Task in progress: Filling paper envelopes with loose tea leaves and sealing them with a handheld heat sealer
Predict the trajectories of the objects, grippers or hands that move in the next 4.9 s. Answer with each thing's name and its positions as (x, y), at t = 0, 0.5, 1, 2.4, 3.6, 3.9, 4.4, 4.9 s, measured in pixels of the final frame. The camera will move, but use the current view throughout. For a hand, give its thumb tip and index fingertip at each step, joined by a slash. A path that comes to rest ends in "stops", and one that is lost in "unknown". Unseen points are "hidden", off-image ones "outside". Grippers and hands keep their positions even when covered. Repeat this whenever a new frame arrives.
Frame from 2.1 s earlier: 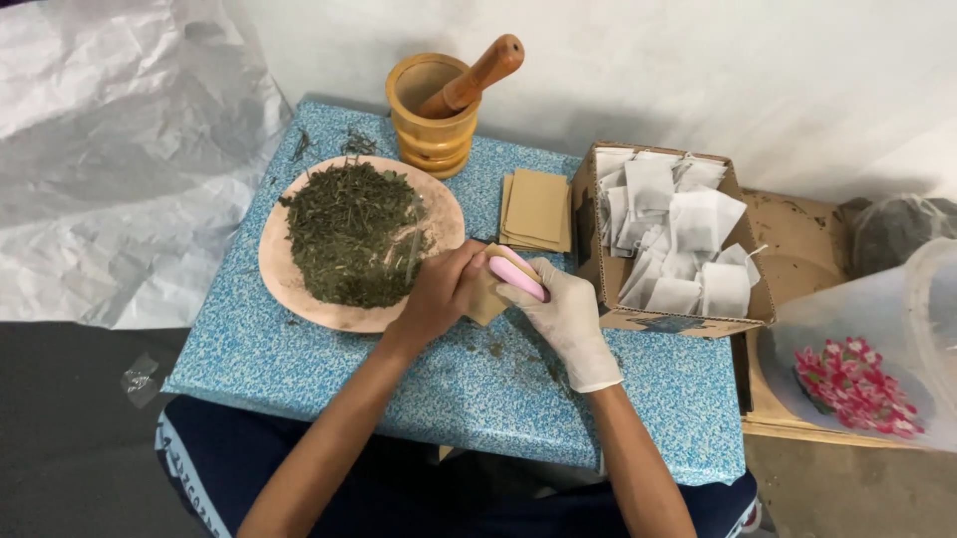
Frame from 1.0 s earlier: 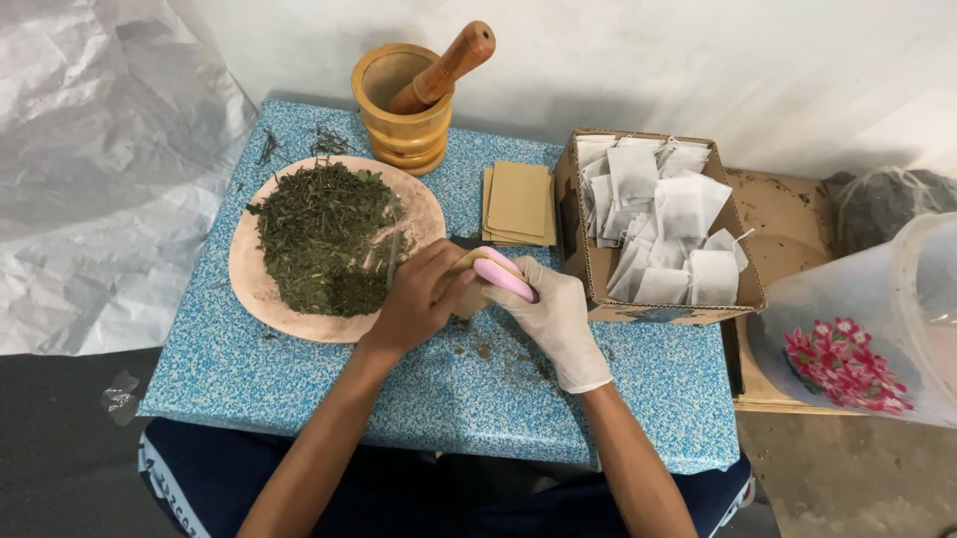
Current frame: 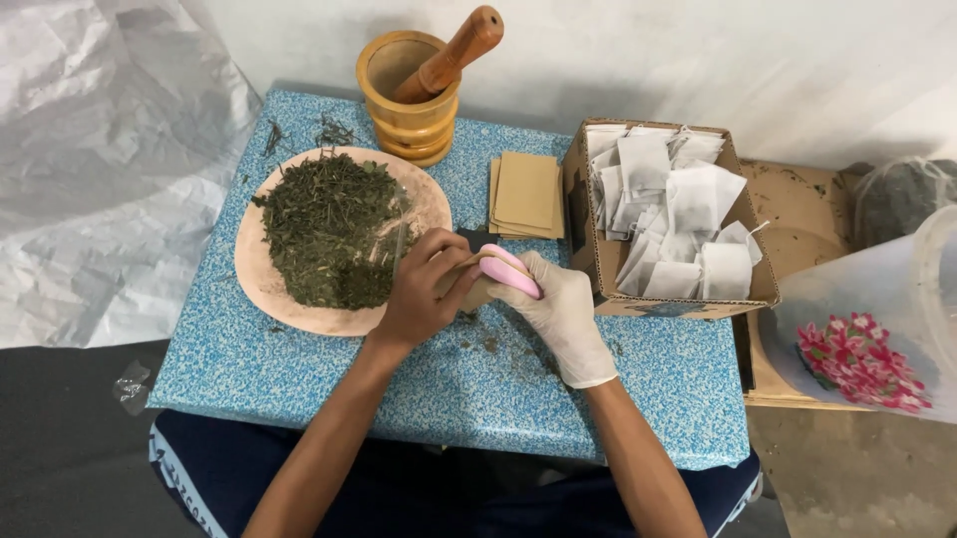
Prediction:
brown paper envelope: (476, 284) (475, 286) (476, 286) (470, 277) (465, 279) (464, 278) (460, 274) (455, 270)
left hand: (482, 260)/(478, 271) (479, 256)/(476, 270) (478, 256)/(476, 274) (472, 248)/(467, 258) (467, 243)/(460, 258) (467, 243)/(457, 255) (462, 239)/(453, 254) (451, 231)/(442, 249)
right hand: (473, 290)/(499, 284) (476, 290)/(507, 283) (480, 283)/(508, 286) (477, 284)/(509, 287) stops

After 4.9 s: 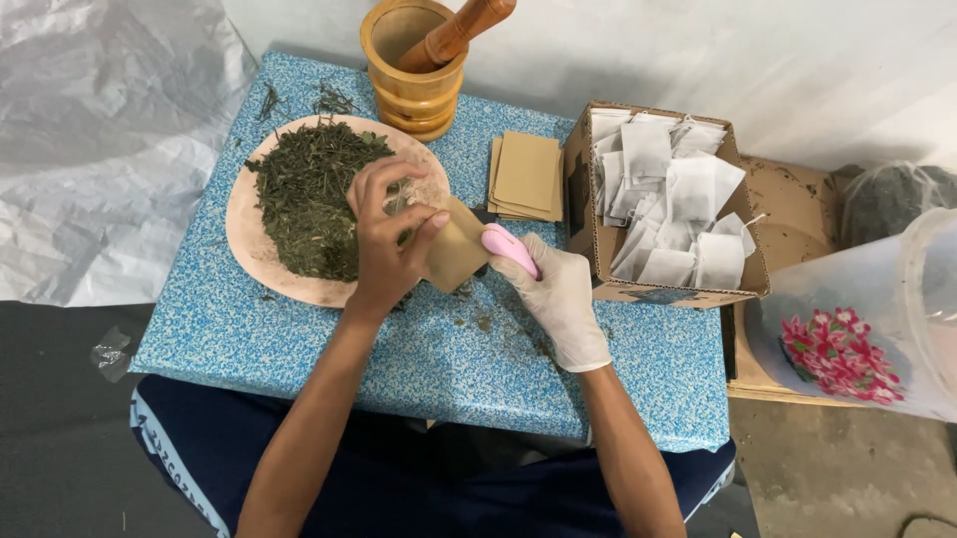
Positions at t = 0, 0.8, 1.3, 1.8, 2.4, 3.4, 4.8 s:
brown paper envelope: (453, 247) (446, 240) (449, 241) (478, 262) (471, 261) (468, 258) (457, 254)
left hand: (451, 205)/(441, 224) (439, 197)/(433, 218) (431, 208)/(435, 219) (474, 233)/(483, 245) (474, 233)/(480, 240) (473, 231)/(467, 240) (464, 227)/(452, 237)
right hand: (483, 260)/(510, 272) (478, 263)/(510, 273) (486, 259)/(522, 203) (474, 275)/(508, 218) (467, 273)/(490, 247) (473, 263)/(489, 259) (473, 266)/(494, 262)

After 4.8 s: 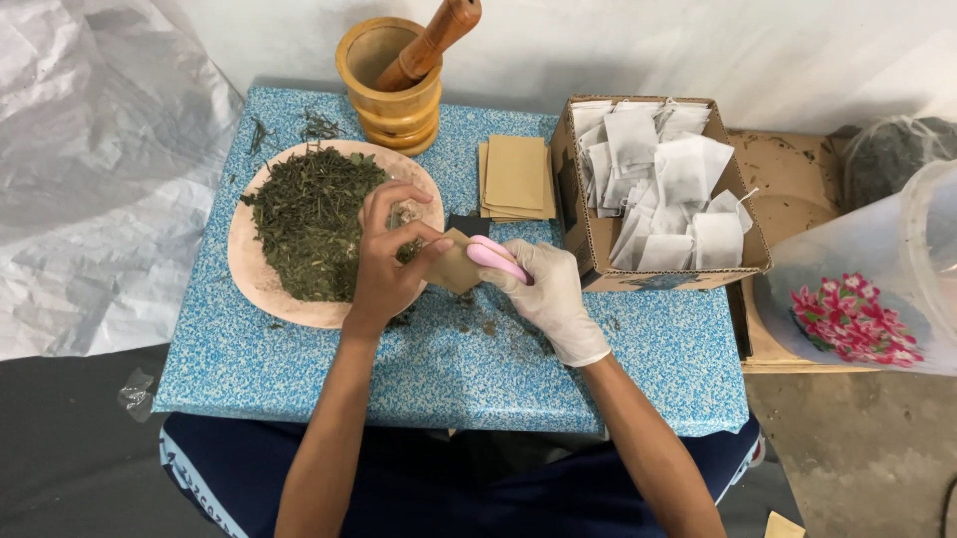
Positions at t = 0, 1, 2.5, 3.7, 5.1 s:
pink handheld heat sealer: (498, 259) (502, 259) (498, 235) (517, 251) (517, 251)
brown paper envelope: (455, 263) (446, 258) (407, 240) (471, 265) (651, 193)
left hand: (458, 236)/(448, 247) (442, 229)/(430, 244) (378, 208)/(381, 211) (443, 237)/(439, 253) (620, 206)/(634, 177)
right hand: (471, 272)/(492, 266) (475, 273)/(498, 267) (481, 251)/(513, 209) (500, 250)/(502, 247) (669, 188)/(671, 177)

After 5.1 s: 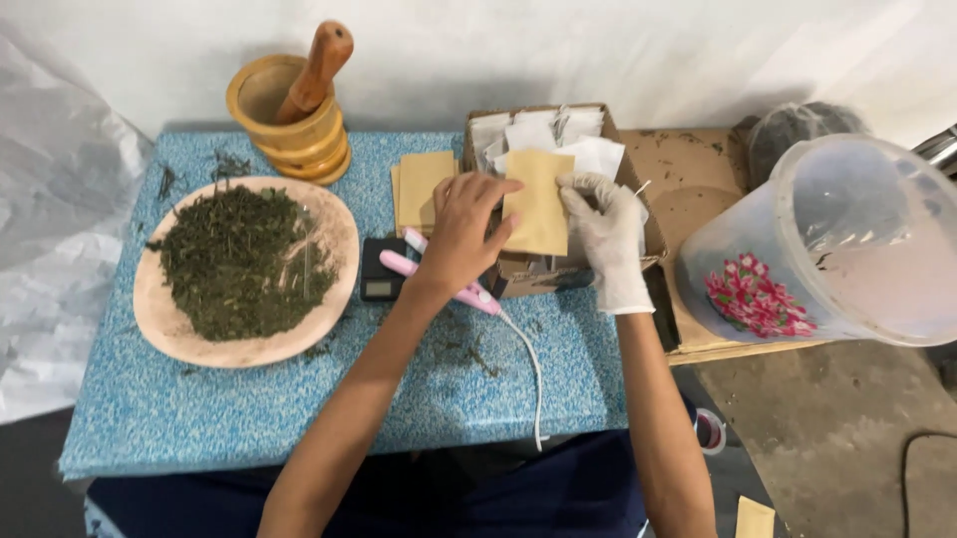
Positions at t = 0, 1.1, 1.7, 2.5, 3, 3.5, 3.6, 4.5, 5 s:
brown paper envelope: (537, 202) (520, 223) (517, 229) (510, 235) stops
white tea bag: (531, 139) (531, 139) (531, 139) (531, 139) (539, 131) (557, 122) (561, 116) (395, 268) (395, 276)
left hand: (515, 217)/(523, 188) (510, 236)/(510, 236) (505, 238)/(519, 211) (551, 177)/(536, 148) (540, 177)/(534, 150) (530, 172)/(545, 138) (531, 172)/(551, 133) (365, 265)/(373, 246) (396, 250)/(412, 251)
right hand: (562, 195)/(562, 185) (533, 215)/(535, 208) (555, 192)/(562, 176) (540, 217)/(550, 163) (539, 220)/(551, 164) (540, 218)/(561, 145) (539, 218)/(564, 141) (414, 279)/(391, 238) (414, 266)/(417, 267)

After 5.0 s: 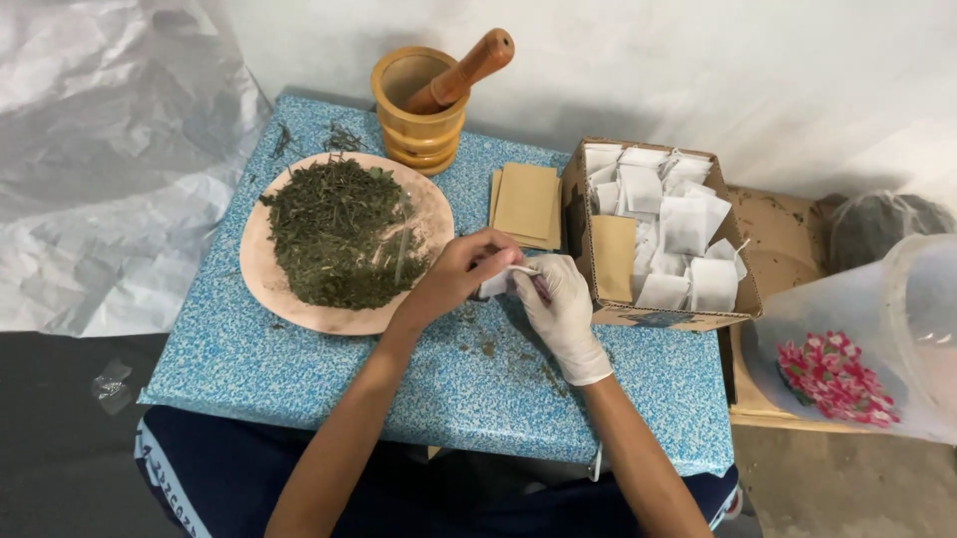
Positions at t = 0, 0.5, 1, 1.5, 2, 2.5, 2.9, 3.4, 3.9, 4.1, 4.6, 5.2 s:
pink handheld heat sealer: (513, 290) (513, 290) (508, 269) (504, 263) (503, 261) (509, 253) (511, 251) (517, 247) (516, 253) stops
white tea bag: (499, 278) (512, 271) (465, 241) (465, 246) (468, 246) (464, 246) (467, 246) (461, 248) (479, 259) (482, 261) (481, 275) (481, 267)
left hand: (510, 254)/(521, 257) (510, 261)/(508, 257) (454, 218)/(459, 226) (460, 228)/(462, 232) (463, 229)/(466, 238) (456, 228)/(461, 238) (463, 230)/(463, 237) (456, 230)/(457, 234) (466, 237)/(472, 249) (470, 239)/(478, 236) (471, 236)/(481, 255) (468, 232)/(475, 250)
right hand: (516, 272)/(520, 274) (531, 269)/(528, 259) (493, 287)/(517, 234) (496, 288)/(511, 240) (496, 290)/(518, 237) (508, 283)/(528, 230) (512, 281)/(533, 229) (516, 275)/(537, 225) (500, 280)/(517, 235) (496, 282)/(513, 240) (491, 288)/(504, 253) (492, 284)/(509, 247)

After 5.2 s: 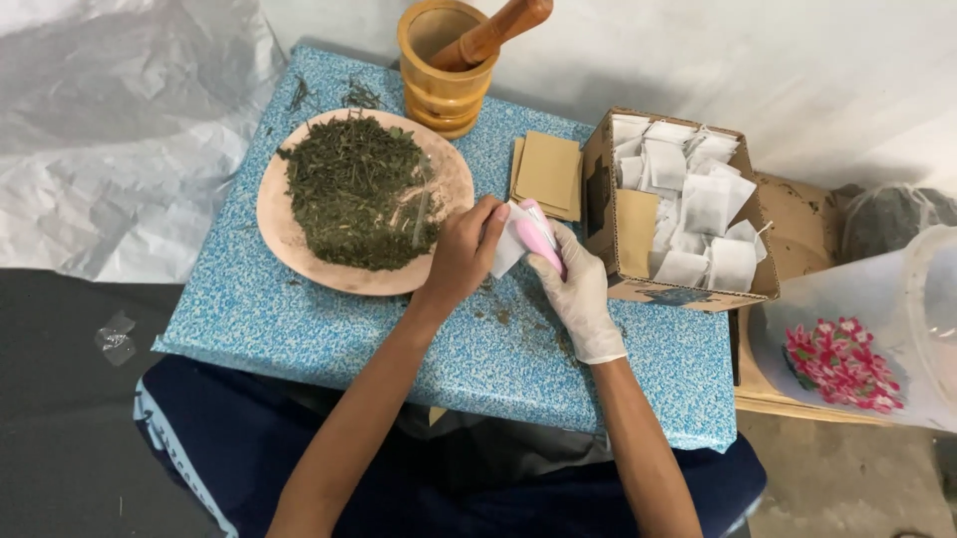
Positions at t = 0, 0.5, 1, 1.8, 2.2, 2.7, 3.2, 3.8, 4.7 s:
right hand: (521, 259)/(540, 223) (524, 264)/(542, 224) (515, 274)/(537, 231) (513, 273)/(537, 227) (519, 255)/(527, 222) (514, 244)/(520, 226) (504, 256)/(526, 222) (509, 254)/(525, 230) (509, 255)/(530, 232)

